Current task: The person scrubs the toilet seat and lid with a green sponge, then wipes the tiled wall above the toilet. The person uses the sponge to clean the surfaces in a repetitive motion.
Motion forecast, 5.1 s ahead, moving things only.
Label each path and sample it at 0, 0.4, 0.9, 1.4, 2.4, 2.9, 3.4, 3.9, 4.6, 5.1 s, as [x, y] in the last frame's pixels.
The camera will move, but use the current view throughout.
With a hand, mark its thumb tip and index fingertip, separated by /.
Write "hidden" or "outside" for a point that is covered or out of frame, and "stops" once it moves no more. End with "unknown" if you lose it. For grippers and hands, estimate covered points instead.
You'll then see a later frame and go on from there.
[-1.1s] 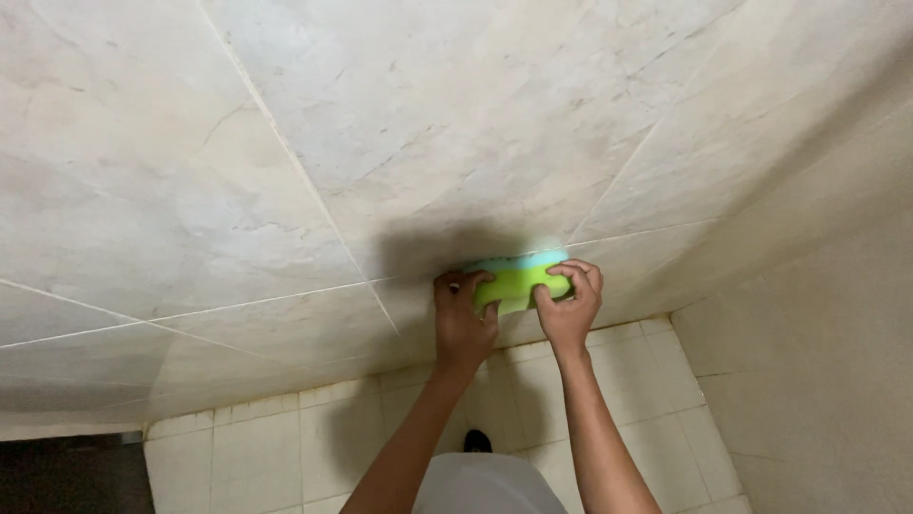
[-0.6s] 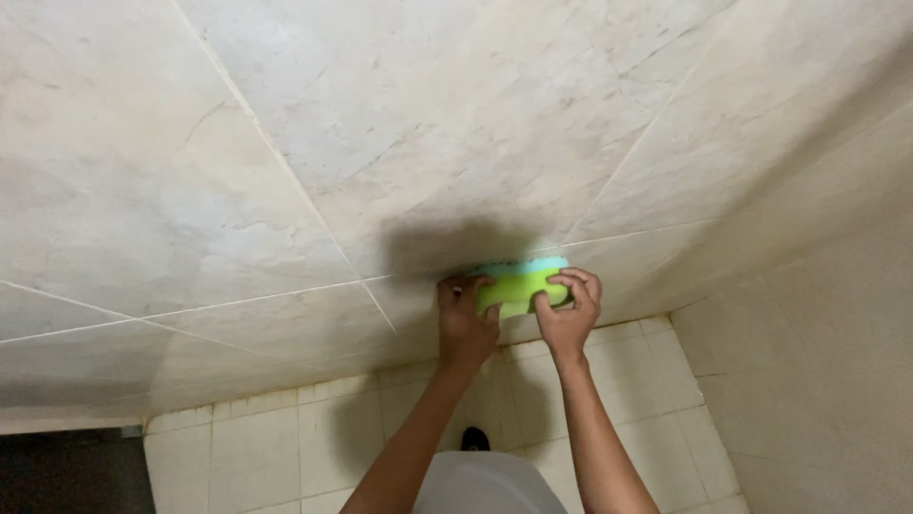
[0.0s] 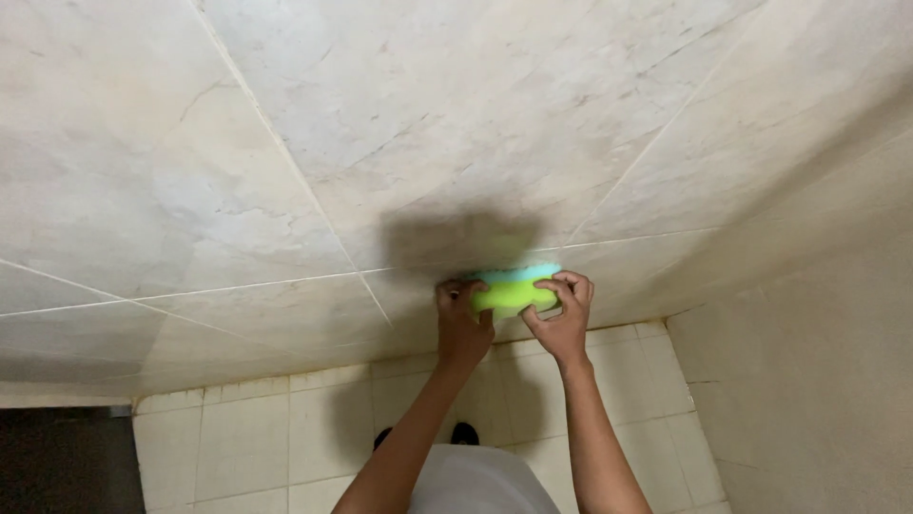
green and blue sponge: [512, 290] [501, 292] [487, 299] [471, 298] [444, 301] [431, 302] [414, 306] [382, 304] [378, 317] [482, 365]
left hand: [485, 309]/[481, 287] [476, 314]/[473, 290] [464, 319]/[459, 296] [447, 316]/[442, 294] [420, 320]/[414, 298] [408, 321]/[400, 298] [390, 323]/[382, 303] [359, 324]/[344, 298] [353, 333]/[343, 308] [453, 363]/[458, 340]
right hand: [531, 306]/[536, 287] [524, 305]/[528, 293] [507, 313]/[512, 301] [493, 309]/[498, 298] [466, 314]/[472, 302] [456, 314]/[460, 301] [437, 318]/[441, 305] [410, 317]/[414, 304] [405, 337]/[409, 322] [497, 396]/[508, 382]

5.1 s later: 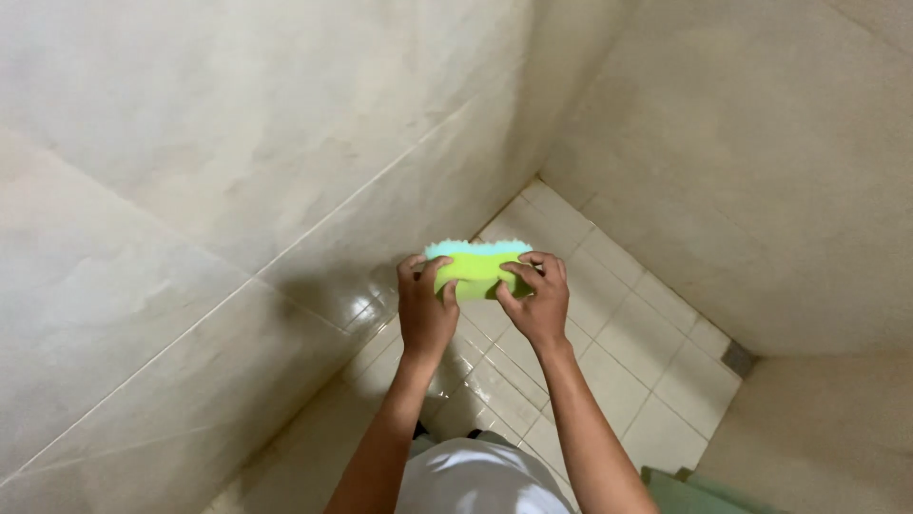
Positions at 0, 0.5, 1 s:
green and blue sponge: [478, 268] [613, 319] [767, 440]
left hand: [453, 283]/[446, 260] [583, 324]/[586, 300] [732, 423]/[750, 403]
right hand: [505, 286]/[507, 268] [635, 340]/[642, 326] [779, 473]/[799, 467]

